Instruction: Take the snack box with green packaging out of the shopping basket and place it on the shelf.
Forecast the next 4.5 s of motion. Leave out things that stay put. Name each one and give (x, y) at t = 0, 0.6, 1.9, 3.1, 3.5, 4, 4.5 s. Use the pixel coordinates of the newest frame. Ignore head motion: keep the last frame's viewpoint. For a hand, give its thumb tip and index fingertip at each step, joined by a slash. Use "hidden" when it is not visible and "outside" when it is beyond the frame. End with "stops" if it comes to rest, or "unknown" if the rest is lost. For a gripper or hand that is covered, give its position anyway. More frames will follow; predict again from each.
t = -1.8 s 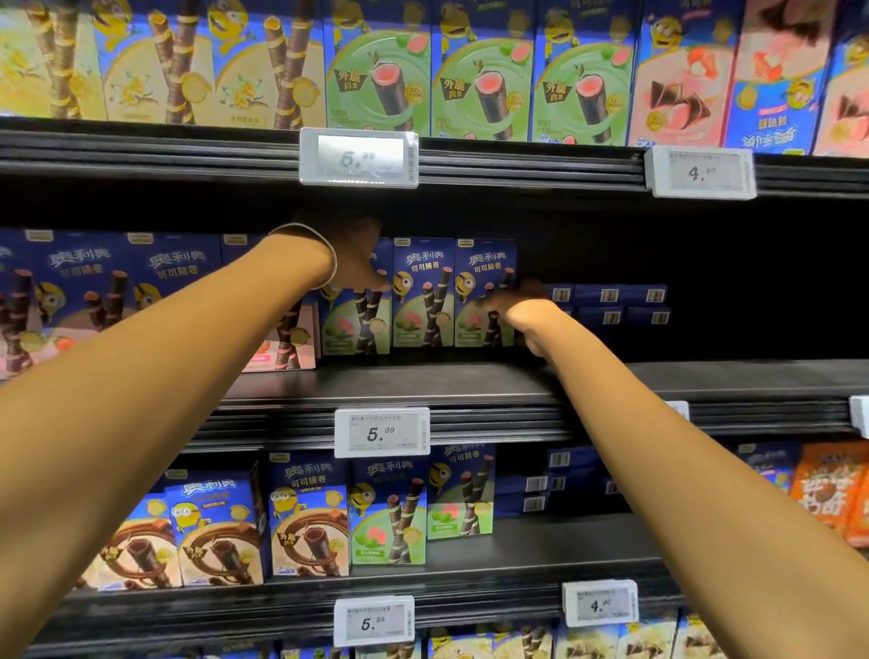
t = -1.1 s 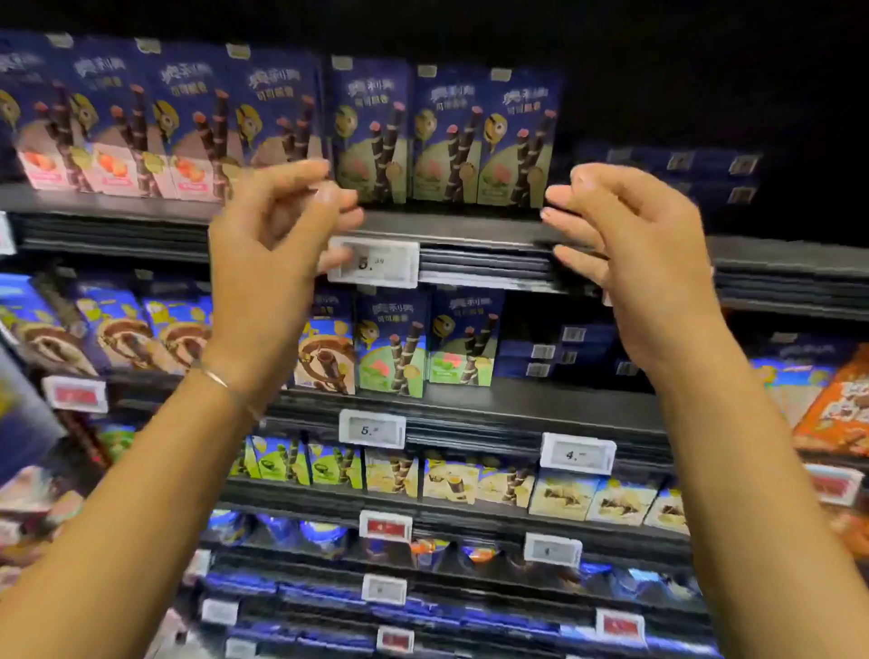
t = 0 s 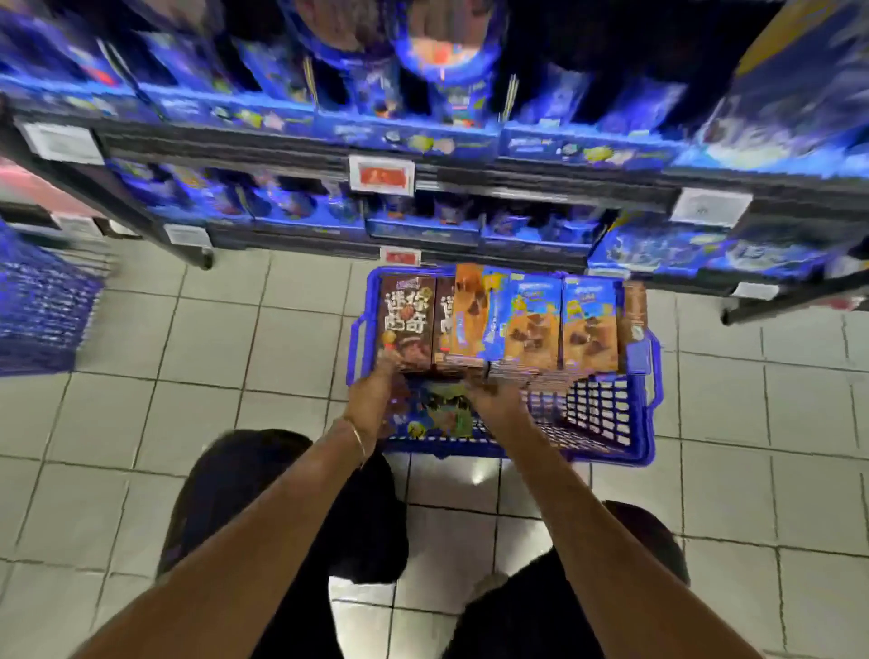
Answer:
green and blue wafer roll box: hidden hidden hidden (434, 456) (434, 456) (418, 424) (432, 438)
green and blue wafer roll box: hidden hidden (431, 396) (454, 320) (432, 322) (434, 312) (436, 315)
left hand: (390, 351)/(409, 381) (383, 359)/(412, 380) (430, 340)/(411, 321) (384, 304)/(427, 306) (432, 319)/(427, 304) (432, 320)/(416, 304) (427, 316)/(431, 303)
right hand: (461, 385)/(469, 380) (448, 386)/(453, 381) (447, 408)/(455, 390) (483, 344)/(467, 352) (468, 351)/(441, 344) (428, 429)/(440, 423) (453, 386)/(452, 389)

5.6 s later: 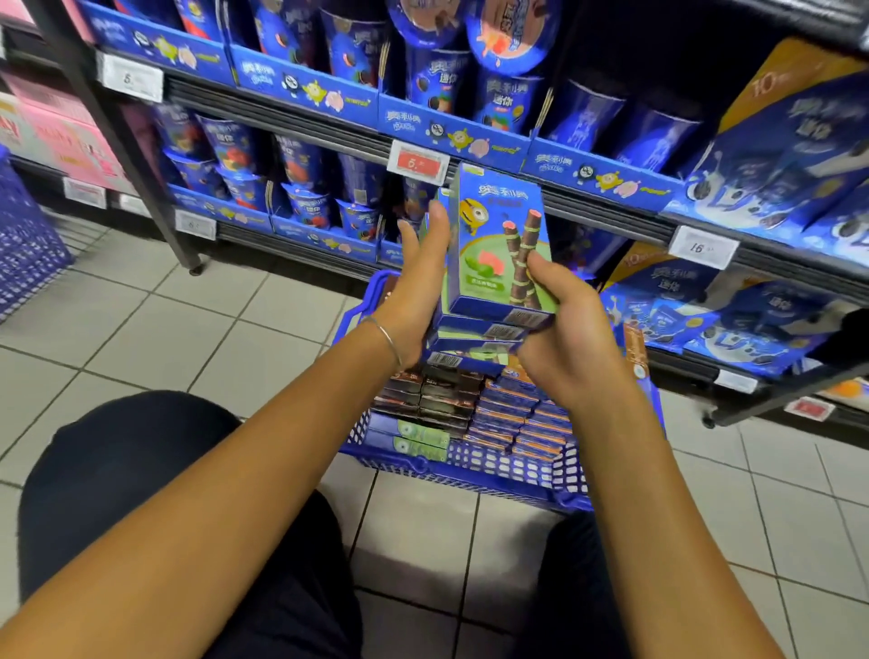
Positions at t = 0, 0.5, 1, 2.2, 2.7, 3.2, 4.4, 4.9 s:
green and blue wafer roll box: (500, 247) outside hidden hidden hidden hidden hidden hidden
left hand: (441, 198)/(415, 222) (405, 64)/(417, 129) unknown
right hand: (522, 260)/(489, 251) (505, 93)/(476, 94) unknown

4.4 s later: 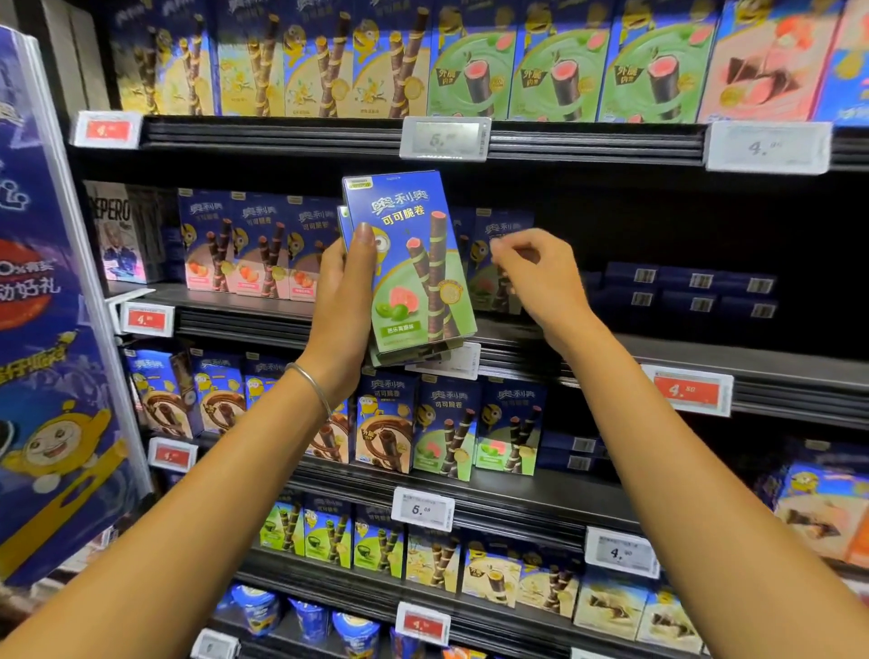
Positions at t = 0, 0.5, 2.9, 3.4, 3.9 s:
green and blue wafer roll box: (409, 262) (452, 279) (557, 262) hidden hidden
green and blue wafer roll box: hidden hidden (483, 243) (486, 245) (538, 242)
left hand: (364, 233)/(379, 241) (394, 239)/(404, 251) (469, 218)/(456, 230) (474, 218)/(457, 229) (436, 212)/(434, 233)
right hand: (496, 240)/(497, 248) (465, 273)/(476, 275) (564, 263)/(575, 265) (508, 219)/(529, 234) (558, 222)/(567, 232)

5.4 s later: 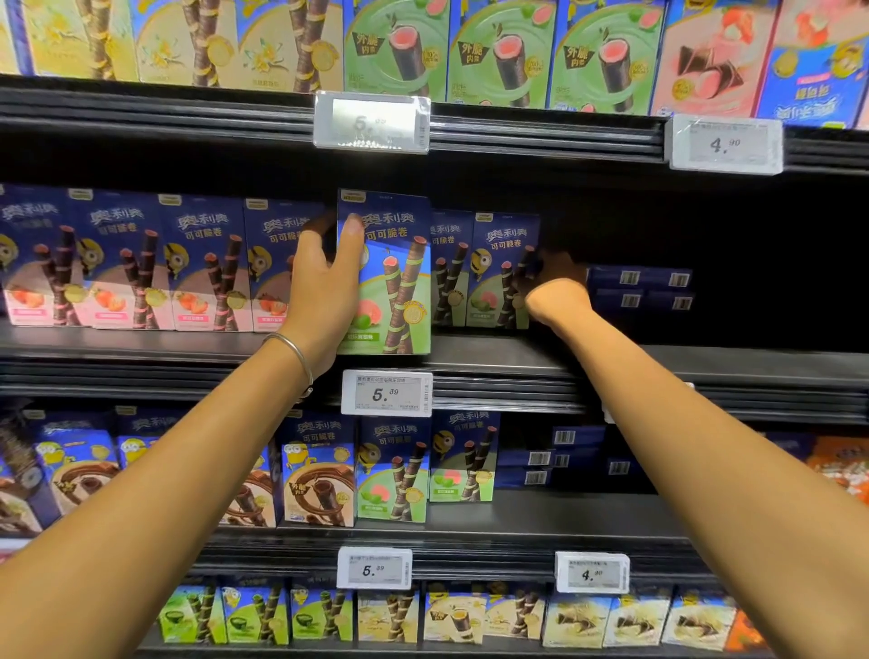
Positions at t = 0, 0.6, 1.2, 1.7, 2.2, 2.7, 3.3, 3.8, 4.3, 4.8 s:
green and blue wafer roll box: (386, 272) (375, 268) (397, 257) (402, 271) (379, 268) (371, 267) (370, 276) stops
green and blue box with one large wafer roll pictured: hidden hidden (286, 272) (266, 275) (267, 269) (279, 269) (368, 252) (452, 274) (443, 272) (440, 273)
left hand: (345, 213)/(345, 235) (333, 205)/(328, 235) (252, 245)/(234, 221) (225, 245)/(205, 220) (230, 242)/(214, 222) (244, 243)/(231, 227) (340, 228)/(324, 226) (426, 256)/(410, 192) (443, 279)/(433, 200) (434, 286)/(434, 209)
right hand: (521, 279)/(532, 270) (423, 222)/(436, 240) (417, 255)/(429, 252) (426, 276)/(432, 274) (403, 266)/(411, 276) (392, 269)/(400, 276) (392, 267)/(410, 246) (484, 298)/(493, 297) (482, 298)/(483, 295) (497, 282)/(517, 288)

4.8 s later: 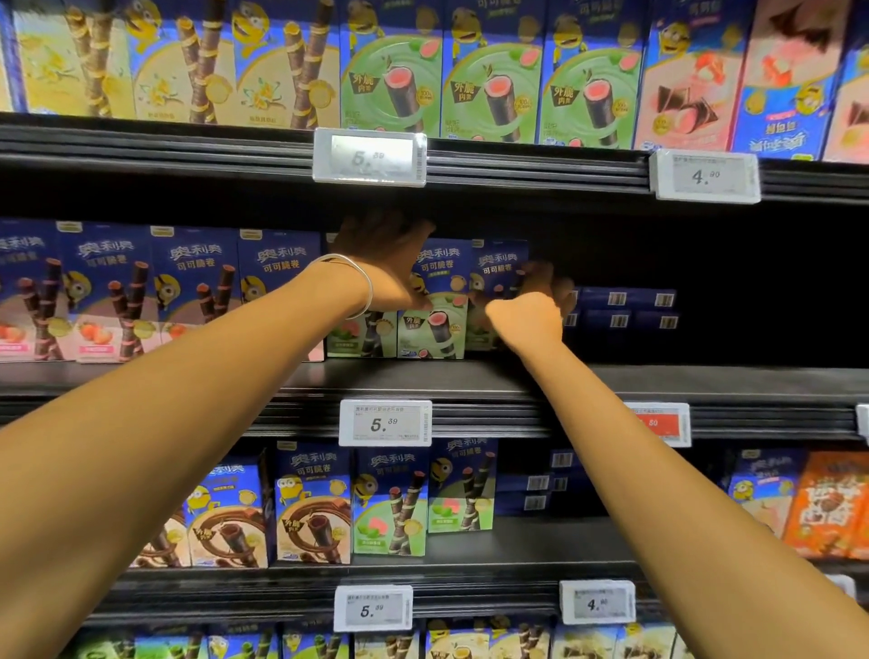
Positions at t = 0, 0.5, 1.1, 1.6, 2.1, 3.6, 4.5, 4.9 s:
green and blue wafer roll box: (361, 307) (361, 306) (360, 305) (358, 288) stops
left hand: (429, 312)/(427, 236) (429, 312)/(416, 242) (431, 310)/(419, 230) (448, 275)/(413, 238) outside outside outside outside
right hand: (490, 306)/(511, 312) (473, 320)/(499, 300) (459, 328)/(501, 307) (509, 280)/(546, 279) outside/(538, 644) outside outside outside

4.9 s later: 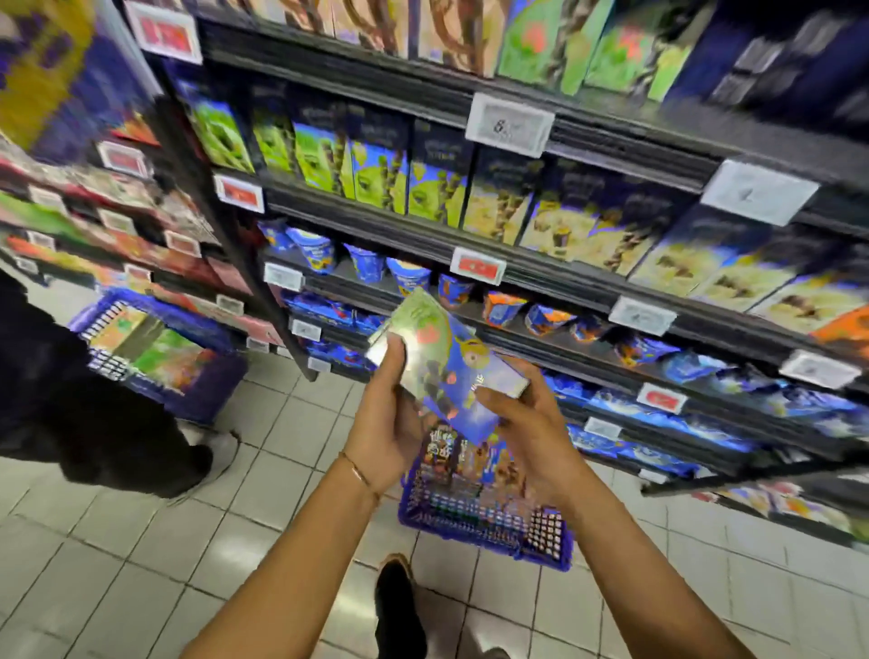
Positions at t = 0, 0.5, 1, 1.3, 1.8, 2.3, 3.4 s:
green and blue wafer roll box: (414, 360) (521, 268) (640, 85) outside outside outside outside
green and blue wafer roll box: (451, 364) (558, 281) (828, 91) outside outside outside outside
left hand: (402, 336)/(446, 341) (566, 284)/(573, 245) outside/(620, 49) outside outside outside outside
right hand: (465, 411)/(486, 368) (584, 219)/(613, 157) (822, 106)/(848, 57) outside outside outside outside

